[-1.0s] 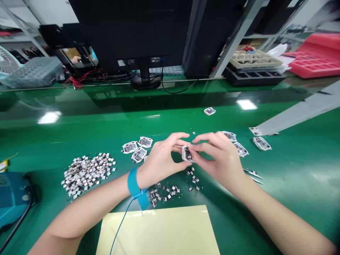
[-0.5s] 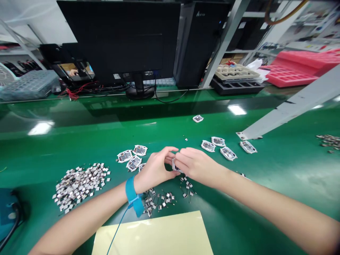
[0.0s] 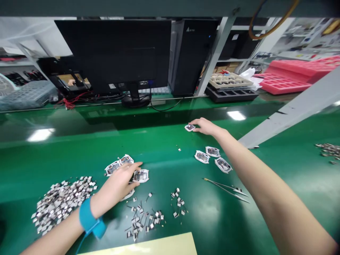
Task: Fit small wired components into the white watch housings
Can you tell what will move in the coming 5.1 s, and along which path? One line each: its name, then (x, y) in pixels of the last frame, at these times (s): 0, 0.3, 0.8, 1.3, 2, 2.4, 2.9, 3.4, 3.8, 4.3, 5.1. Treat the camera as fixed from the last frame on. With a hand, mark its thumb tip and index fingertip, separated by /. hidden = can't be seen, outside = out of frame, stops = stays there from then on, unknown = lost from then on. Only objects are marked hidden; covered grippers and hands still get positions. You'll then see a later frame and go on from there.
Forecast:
white watch housing: (190, 127) (190, 128) (181, 169) (172, 172) (171, 177) (174, 178) stops
left hand: (135, 183)/(141, 165) (178, 157)/(178, 152) (167, 161)/(170, 160) (170, 186)/(173, 187) (172, 179)/(173, 181) (172, 182)/(174, 182) stops
right hand: (191, 128)/(189, 124) (189, 129)/(190, 126) (176, 174)/(189, 174) (179, 176)/(179, 177) (173, 186)/(169, 173) (173, 188)/(171, 173) (173, 188)/(172, 174) (173, 188)/(172, 176) (173, 189)/(172, 175) (182, 175)/(177, 174) (185, 177)/(185, 174)

